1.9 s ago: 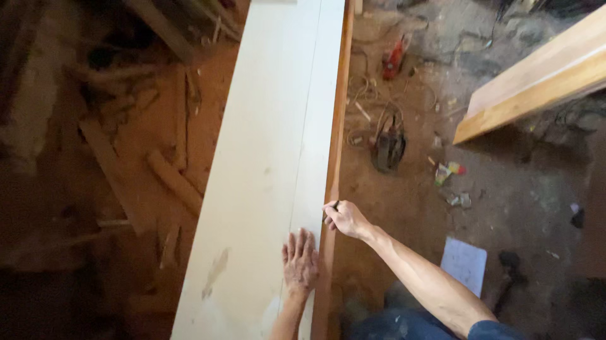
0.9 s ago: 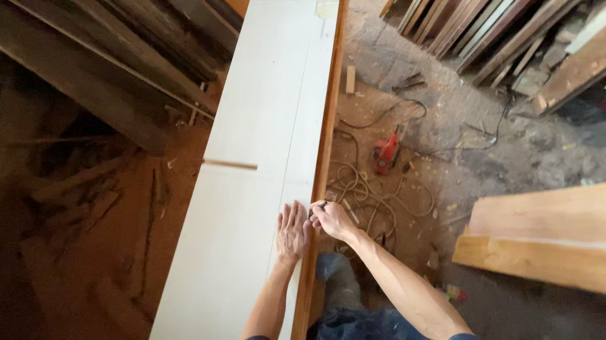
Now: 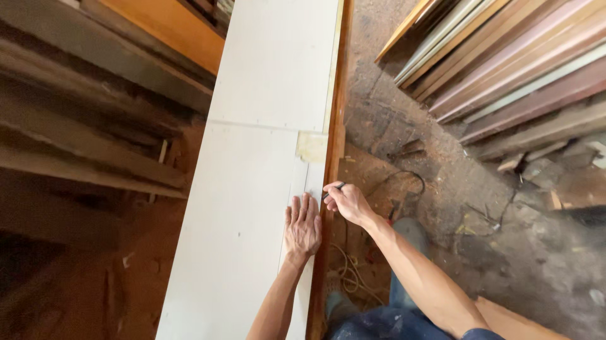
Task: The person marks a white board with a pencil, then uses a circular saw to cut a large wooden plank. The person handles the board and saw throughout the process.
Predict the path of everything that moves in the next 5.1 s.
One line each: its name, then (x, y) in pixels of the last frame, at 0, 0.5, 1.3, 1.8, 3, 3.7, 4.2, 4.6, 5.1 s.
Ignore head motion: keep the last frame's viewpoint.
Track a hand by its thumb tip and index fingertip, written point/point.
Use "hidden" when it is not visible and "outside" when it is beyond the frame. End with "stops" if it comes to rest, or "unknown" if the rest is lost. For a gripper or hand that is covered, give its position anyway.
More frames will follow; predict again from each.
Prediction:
long white board with slot: (254, 179) (254, 179) (254, 179) (254, 179) (270, 121) (314, 124) (392, 153) (445, 135) (429, 112)
black pencil: (334, 189) (341, 89) outside outside outside (357, 16) (348, 43) (398, 65) (398, 94)
left hand: (317, 217)/(311, 198) (327, 102)/(317, 94) (331, 87)/(320, 83) (336, 51)/(322, 44) (346, 30)/(345, 47) (379, 33)/(383, 43) (472, 34)/(486, 47) outside outside
right hand: (329, 186)/(323, 190) (339, 85)/(331, 93) outside/(351, 1) outside (321, 12)/(323, 8) (369, 15)/(366, 7) (352, 44)/(349, 45) (402, 63)/(397, 69) (418, 80)/(420, 82)

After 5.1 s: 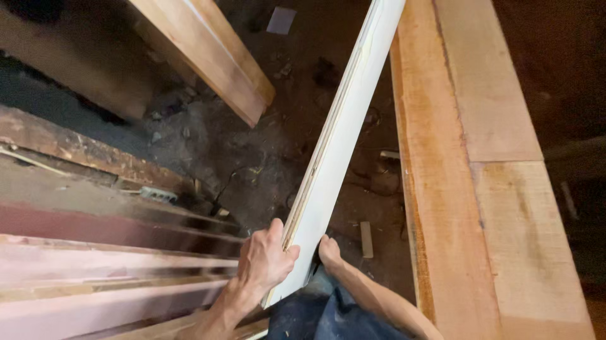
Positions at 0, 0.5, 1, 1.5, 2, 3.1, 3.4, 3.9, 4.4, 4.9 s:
long white board with slot: (343, 132) (322, 147) (337, 118) (378, 43) (370, 49) outside (370, 9) (371, 5) (373, 4) outside
black pencil: (342, 216) (338, 191) hidden hidden hidden hidden (390, 50) hidden hidden hidden
left hand: (295, 244)/(279, 237) (275, 237)/(258, 231) (299, 175)/(279, 177) (348, 90)/(334, 93) (356, 60)/(339, 67) (356, 15)/(338, 21) (326, 78)/(306, 84) (324, 52)/(305, 67) outside outside
right hand: (324, 233)/(318, 241) (349, 162)/(344, 170) (353, 153)/(346, 157) (380, 78)/(372, 84) (381, 85)/(372, 91) (386, 48)/(380, 55) (387, 43)/(386, 52) (386, 47)/(383, 56) (385, 43)/(374, 45) (384, 20)/(373, 27)

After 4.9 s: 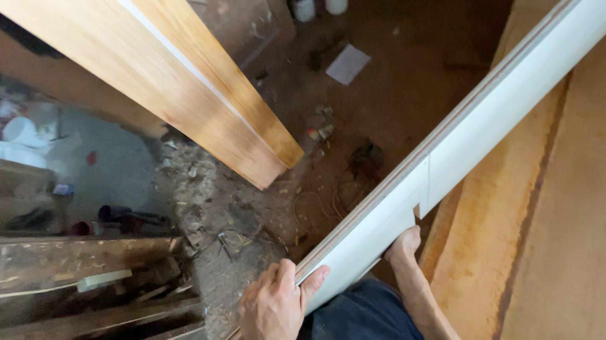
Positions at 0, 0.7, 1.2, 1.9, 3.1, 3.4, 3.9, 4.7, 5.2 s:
long white board with slot: (407, 189) (356, 144) (223, 124) (124, 157) outside outside outside outside (172, 0)
left hand: (326, 270)/(288, 278) (261, 289)/(222, 317) (184, 263)/(149, 289) (90, 219)/(88, 210) (137, 68)/(136, 80) (137, 53)/(138, 70) (128, 49)/(129, 67) (177, 76)/(187, 92) (183, 95)/(188, 106)
right hand: (418, 220)/(402, 214) (410, 145)/(388, 142) (365, 83)/(337, 86) (283, 38)/(273, 60) outside outside outside outside outside/(262, 14)

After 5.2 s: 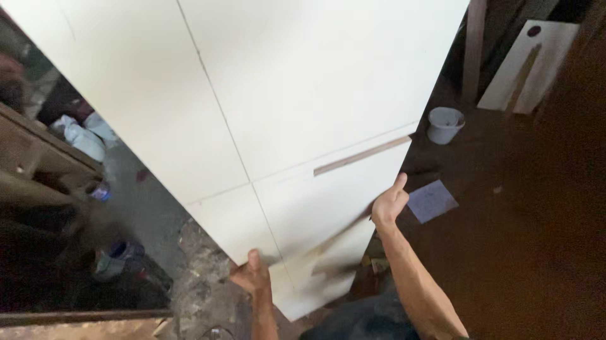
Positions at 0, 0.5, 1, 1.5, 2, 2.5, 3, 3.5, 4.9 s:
long white board with slot: (298, 161) (359, 106) (391, 66) (381, 81) (410, 146) (405, 230) stops
black pencil: hidden hidden hidden hidden (435, 198) (335, 316) outside hidden hidden
red and grey circular saw: (415, 328) (415, 328) (415, 328) (415, 328) (415, 328) (415, 328) (415, 328) (415, 328) outside
left hand: (255, 250)/(253, 251) (321, 203)/(304, 201) (379, 138)/(366, 147) (367, 136)/(351, 148) (363, 224)/(366, 234) outside outside outside (371, 314)/(373, 308)
right hand: (403, 174)/(383, 181) (478, 114)/(444, 125) (509, 67)/(482, 93) (480, 75)/(461, 93) (442, 169)/(432, 184) (327, 314)/(332, 313) outside outside outside

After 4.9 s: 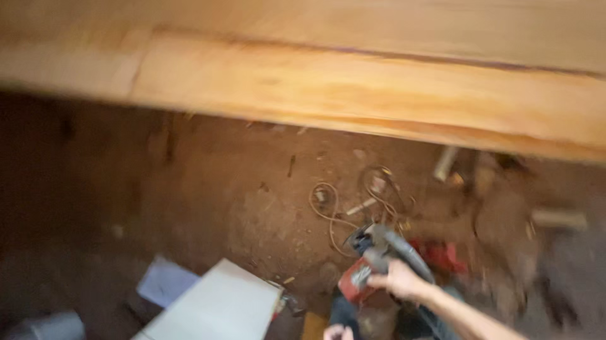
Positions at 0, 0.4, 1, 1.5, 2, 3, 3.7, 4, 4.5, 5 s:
red and grey circular saw: (381, 263) outside outside outside outside outside outside outside outside outside
left hand: (349, 309)/(342, 311) (416, 301)/(407, 298) (576, 314)/(563, 307) outside outside outside outside outside outside outside
right hand: (371, 274)/(370, 258) outside outside outside outside outside outside outside outside outside

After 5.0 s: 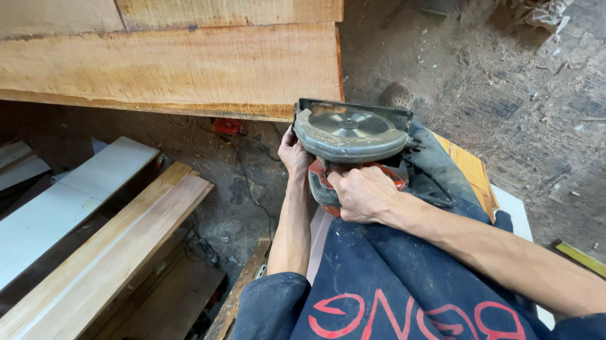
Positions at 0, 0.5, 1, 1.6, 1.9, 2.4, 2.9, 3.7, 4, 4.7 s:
red and grey circular saw: (352, 151) (347, 151) (338, 150) (348, 152) (340, 151) (335, 149) (318, 146) (299, 144) (293, 143) (281, 140)
left hand: (306, 130)/(299, 121) (301, 129)/(295, 121) (293, 129)/(288, 122) (301, 131)/(295, 121) (295, 129)/(291, 120) (293, 129)/(287, 119) (277, 129)/(271, 119) (262, 127)/(256, 118) (257, 127)/(250, 117) (247, 130)/(240, 115)
right hand: (349, 199)/(339, 183) (342, 197)/(333, 181) (333, 196)/(326, 181) (348, 198)/(337, 180) (336, 196)/(327, 180) (330, 195)/(321, 179) (311, 189)/(301, 173) (291, 186)/(282, 172) (284, 184)/(276, 171) (268, 182)/(262, 167)

